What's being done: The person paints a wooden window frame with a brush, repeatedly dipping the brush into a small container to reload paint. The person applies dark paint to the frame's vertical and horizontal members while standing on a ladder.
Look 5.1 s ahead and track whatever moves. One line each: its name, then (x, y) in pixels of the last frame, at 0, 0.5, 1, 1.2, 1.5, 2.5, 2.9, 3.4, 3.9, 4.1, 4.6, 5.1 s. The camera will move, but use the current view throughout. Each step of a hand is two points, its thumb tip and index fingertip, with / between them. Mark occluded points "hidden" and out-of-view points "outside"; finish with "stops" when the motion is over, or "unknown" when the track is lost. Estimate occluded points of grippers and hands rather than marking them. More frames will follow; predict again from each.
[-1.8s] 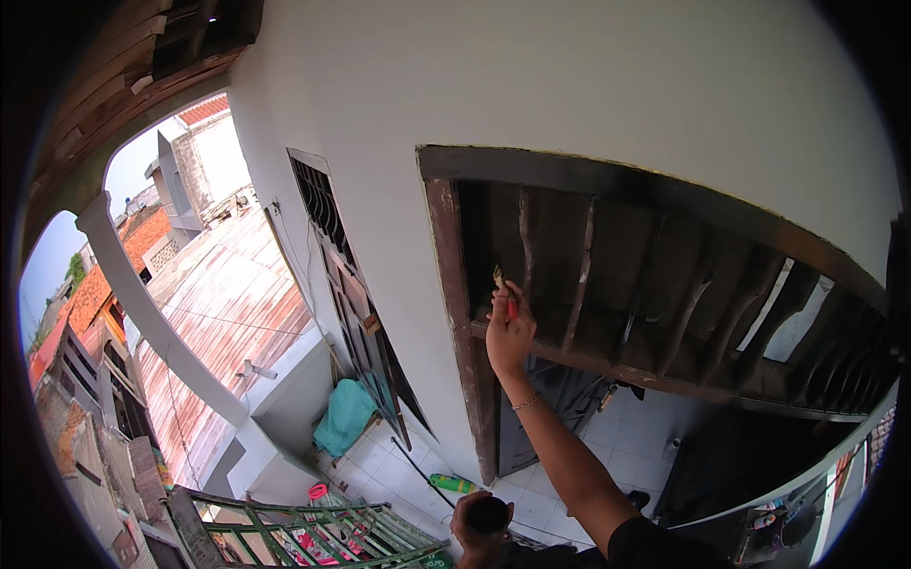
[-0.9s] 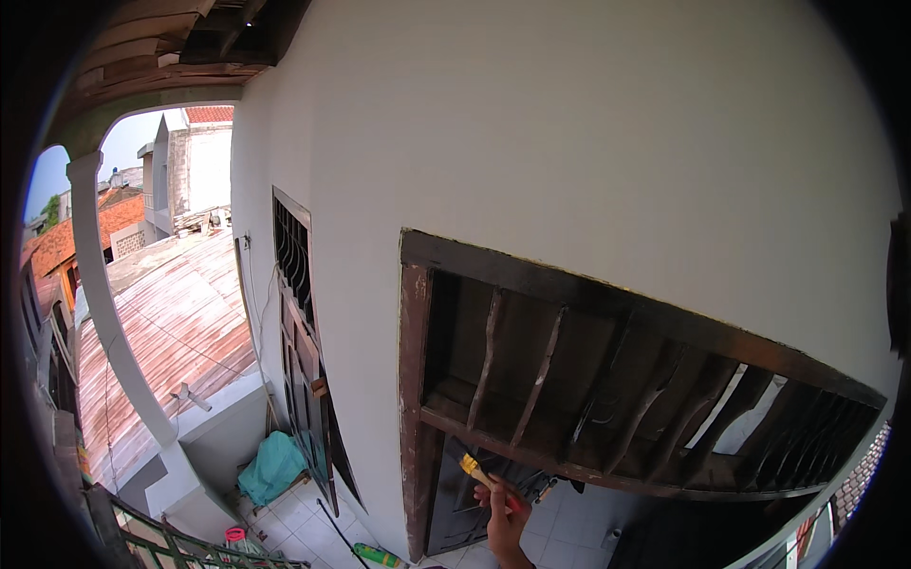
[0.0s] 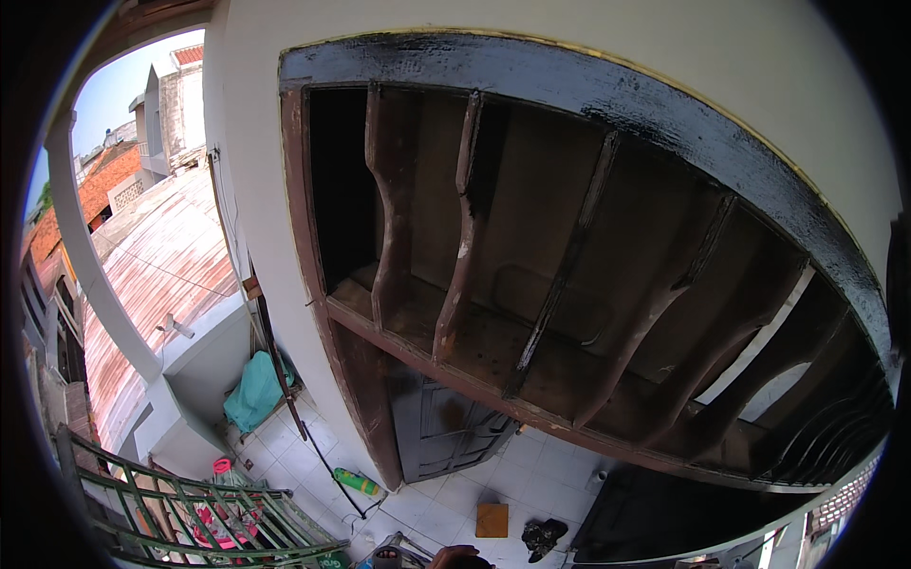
paintbrush with red-tipped wooden handle: (589, 546) outside outside outside outside outside outside outside outside outside (483, 516) (457, 500)
small black paint container: hidden outside outside outside outside outside outside outside (491, 549) (479, 539) (429, 512) (392, 498)
left hand: (482, 553)/(462, 534) outside/(511, 558) outside/(570, 556) outside/(588, 565) outside outside outside outside/(509, 554) (497, 558)/(482, 526) (487, 550)/(472, 515) (433, 516)/(417, 487) (394, 501)/(375, 472)
right hand: outside outside outside outside outside outside outside outside outside outside (489, 516)/(496, 509) (466, 495)/(468, 495)

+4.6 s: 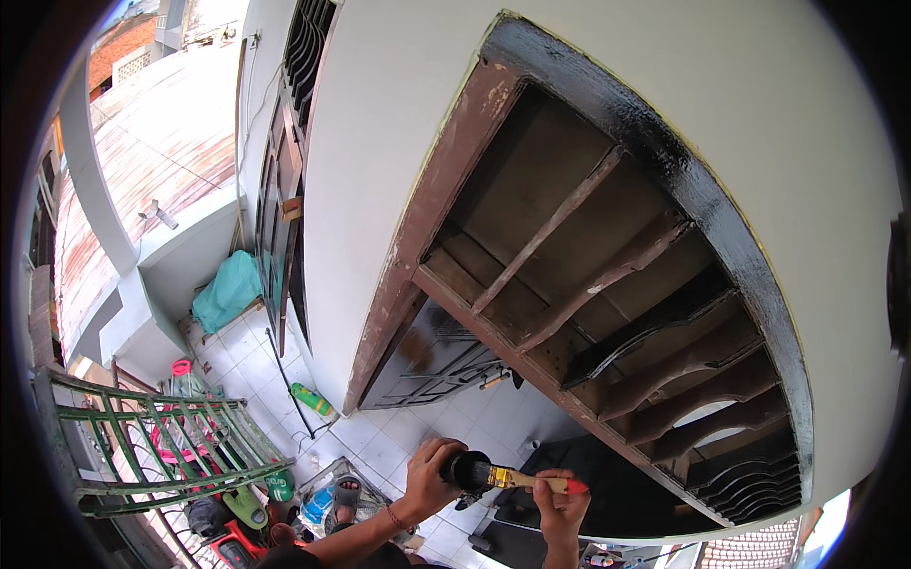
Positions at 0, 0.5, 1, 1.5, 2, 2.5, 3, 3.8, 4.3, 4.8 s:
paintbrush with red-tipped wooden handle: (528, 481) (500, 465) (495, 461) (501, 467) (487, 464) (522, 409) (613, 272) (627, 235) (627, 238) (634, 250)
small black paint container: (468, 472) (439, 459) (434, 454) (440, 457) (433, 451) (408, 441) (375, 469) (398, 495) (404, 496) (407, 497)
left hand: (467, 475)/(464, 451) (435, 460)/(428, 435) (429, 459)/(423, 433) (437, 460)/(432, 435) (437, 456)/(430, 432) (431, 446)/(410, 424) (402, 475)/(380, 452) (418, 501)/(403, 478) (425, 502)/(410, 479) (427, 502)/(413, 479)
right hand: (535, 482)/(538, 476) (509, 462)/(509, 461) (507, 457)/(505, 461) (512, 467)/(510, 465) (506, 460)/(503, 461) (546, 426)/(541, 429) (630, 292)/(611, 273) (640, 227)/(622, 219) (635, 230)/(620, 221) (634, 248)/(625, 234)

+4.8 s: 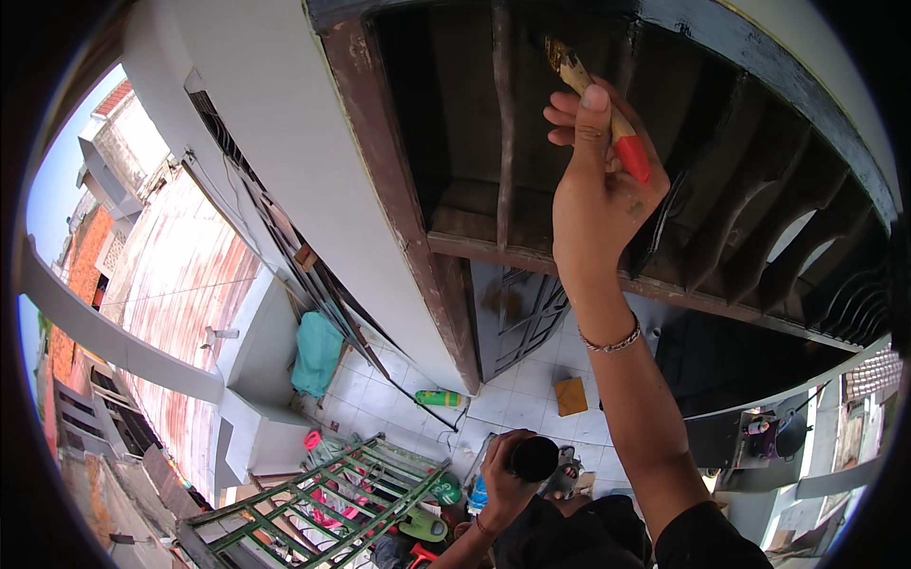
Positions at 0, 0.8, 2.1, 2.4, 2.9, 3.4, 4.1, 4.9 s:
paintbrush with red-tipped wooden handle: (587, 91) (581, 94) (546, 117) (553, 119) (582, 106) (559, 108) (544, 142) (580, 107)
right hand: (578, 88)/(570, 82) (575, 92)/(563, 89) (557, 112)/(540, 106) (557, 117)/(546, 108) (581, 105)/(562, 103) (563, 100)/(542, 105) (556, 135)/(535, 134) (569, 112)/(560, 102)

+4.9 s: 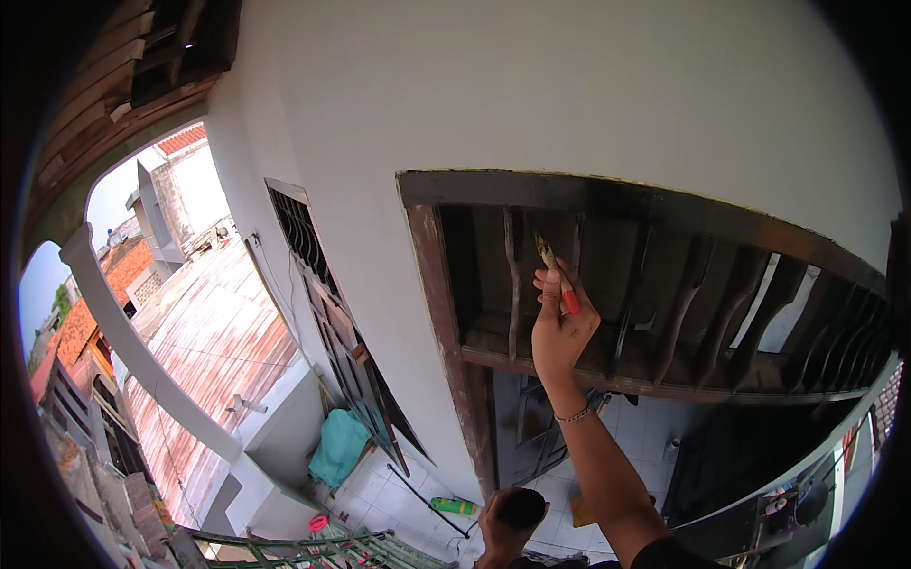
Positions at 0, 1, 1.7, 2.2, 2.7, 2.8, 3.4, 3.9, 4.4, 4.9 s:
paintbrush with red-tipped wooden handle: (552, 266) (558, 276) (556, 267) (554, 286) (546, 276) (544, 290) (542, 296) (553, 296) (560, 308) (561, 297)
small black paint container: (521, 509) (514, 514) (511, 513) stops
left hand: (547, 505)/(522, 492) (540, 508)/(515, 496) (539, 511)/(514, 497) (533, 511)/(508, 499) stops
right hand: (543, 271)/(543, 262) (557, 273)/(548, 273) (557, 265)/(549, 267) (556, 280)/(550, 280) (549, 273)/(543, 272) (548, 282)/(544, 277) (549, 292)/(542, 293) (554, 293)/(549, 291) (573, 309)/(563, 299) (568, 290)/(562, 297)

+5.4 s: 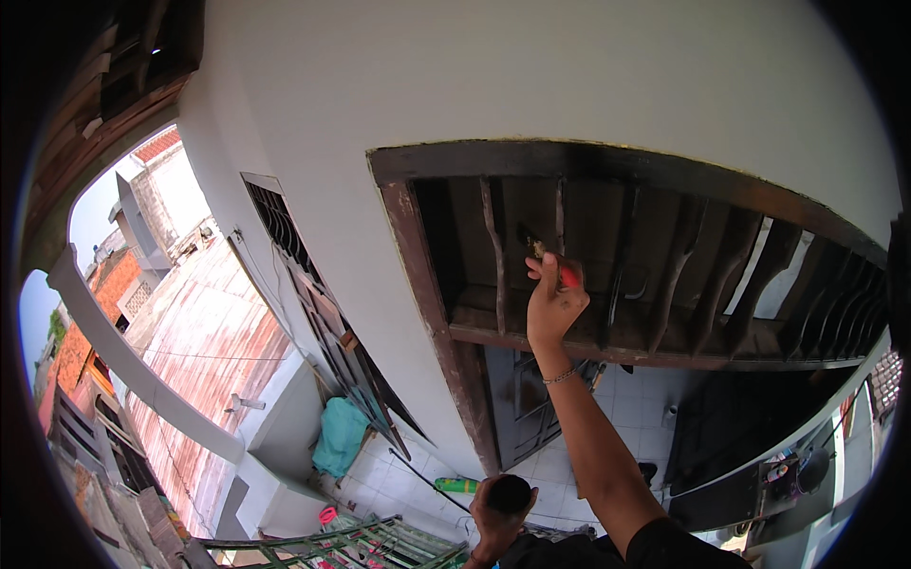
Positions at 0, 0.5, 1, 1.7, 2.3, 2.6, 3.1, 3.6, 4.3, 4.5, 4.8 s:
paintbrush with red-tipped wooden handle: (547, 259) (548, 254) (540, 265) (539, 277) (530, 278) (531, 277) (534, 280) (530, 274) (529, 286) (546, 270) (545, 271)
right hand: (550, 250)/(540, 257) (544, 250)/(537, 249) (538, 257)/(537, 253) (528, 284)/(529, 275) (519, 286)/(525, 273) (518, 285)/(526, 269) (527, 284)/(533, 268) (528, 271)/(531, 266) (535, 276)/(532, 287) (538, 269)/(534, 284) (537, 269)/(532, 274)

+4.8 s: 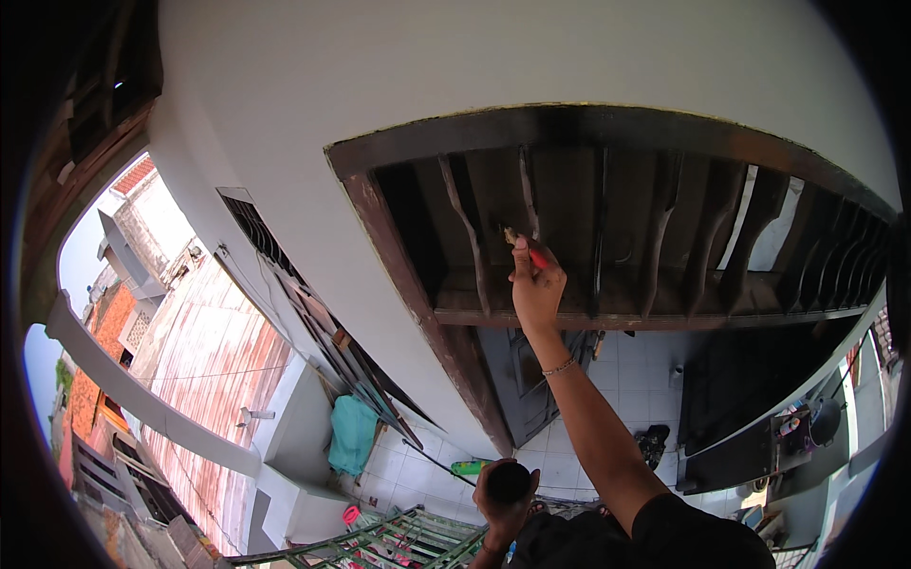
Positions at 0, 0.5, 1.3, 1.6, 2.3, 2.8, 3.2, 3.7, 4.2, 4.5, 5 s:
paintbrush with red-tipped wooden handle: (521, 245) (520, 252) (506, 259) (506, 266) (516, 271) (529, 260) (527, 255) (540, 284) (521, 266) (516, 269) (531, 260)
right hand: (512, 244)/(509, 250) (517, 244)/(514, 253) (512, 250)/(506, 255) (508, 256)/(504, 259) (522, 263)/(516, 268) (525, 253)/(520, 258) (513, 254)/(510, 263) (542, 276)/(540, 279) (516, 252)/(514, 260) (519, 258)/(510, 257) (522, 248)/(512, 259)

